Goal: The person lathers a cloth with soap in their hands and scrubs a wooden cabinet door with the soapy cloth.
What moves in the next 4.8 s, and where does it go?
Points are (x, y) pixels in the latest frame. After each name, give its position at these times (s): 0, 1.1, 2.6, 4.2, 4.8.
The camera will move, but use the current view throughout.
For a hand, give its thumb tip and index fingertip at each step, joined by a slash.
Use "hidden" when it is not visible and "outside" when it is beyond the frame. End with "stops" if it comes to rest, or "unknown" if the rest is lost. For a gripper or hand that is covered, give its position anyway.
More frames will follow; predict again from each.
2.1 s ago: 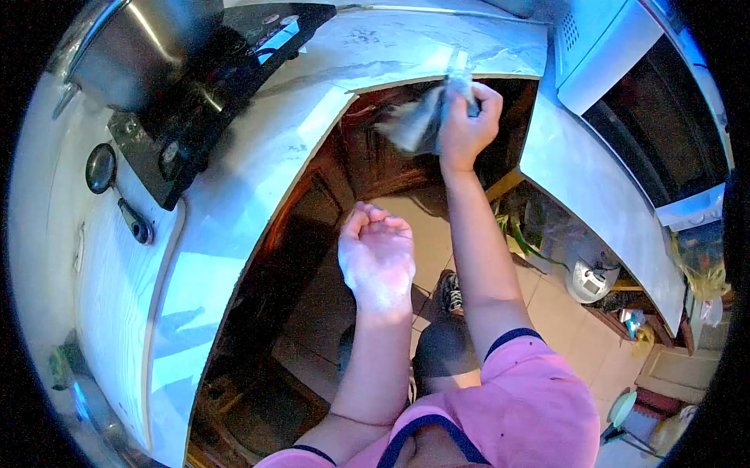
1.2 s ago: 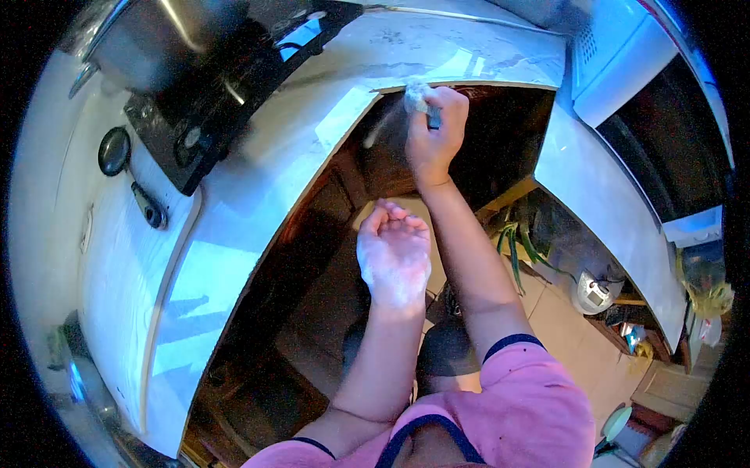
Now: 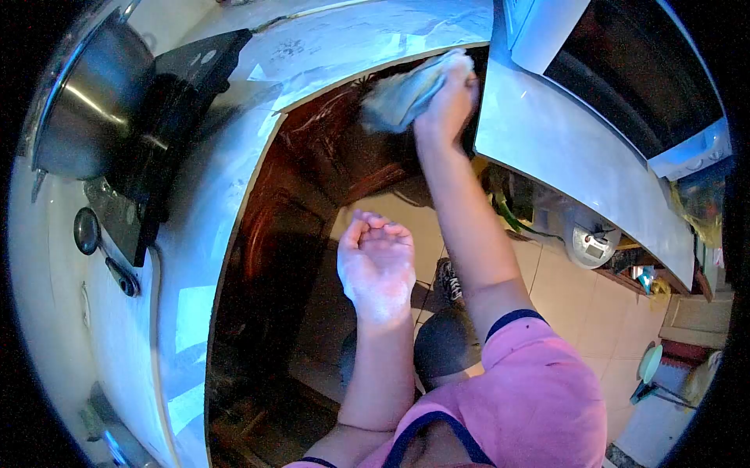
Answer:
pale cleaning cloth: (410, 94) (403, 91) (337, 155) (335, 130) (331, 105)
left hand: (358, 220)/(359, 214) (329, 226)/(330, 222) (320, 230)/(321, 224) (348, 231)/(349, 225) (336, 238)/(337, 231)
right hand: (453, 58)/(447, 60) (413, 64)/(425, 62) (360, 119)/(367, 110) (314, 123)/(317, 117) (338, 102)/(346, 88)

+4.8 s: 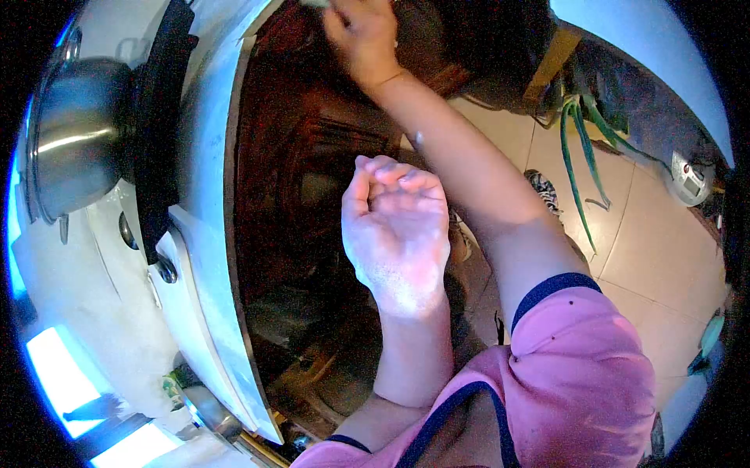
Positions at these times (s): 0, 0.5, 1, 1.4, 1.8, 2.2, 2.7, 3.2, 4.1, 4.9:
pale cleaning cloth: (316, 4) (302, 13) outside outside outside (344, 57) (304, 30) outside (347, 11) (305, 61)
left hand: (364, 172)/(362, 164) (418, 160)/(420, 147) (394, 174)/(389, 166) (399, 178)/(396, 173) (410, 175)/(407, 174) (388, 175)/(385, 167) (362, 208)/(356, 211) (362, 217)/(356, 223) (369, 201)/(364, 194) (373, 199)/(370, 189)
right hand: outside (314, 20)/(313, 7) outside outside outside (288, 74)/(277, 57) (320, 32)/(316, 18) (343, 8)/outside (351, 13)/outside (331, 63)/(300, 52)

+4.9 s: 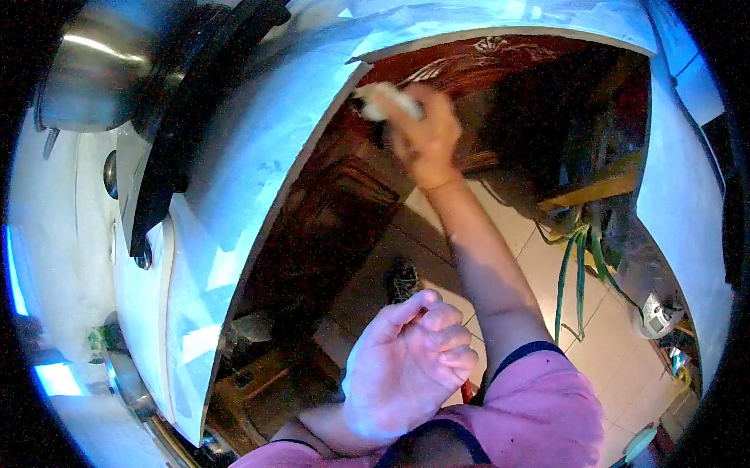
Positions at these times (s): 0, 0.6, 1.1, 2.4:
pale cleaning cloth: (384, 105) (417, 107) (398, 109) (533, 74)
right hand: (405, 119)/(387, 96) (431, 111)/(419, 84) (417, 116)/(407, 89) (539, 64)/(551, 42)

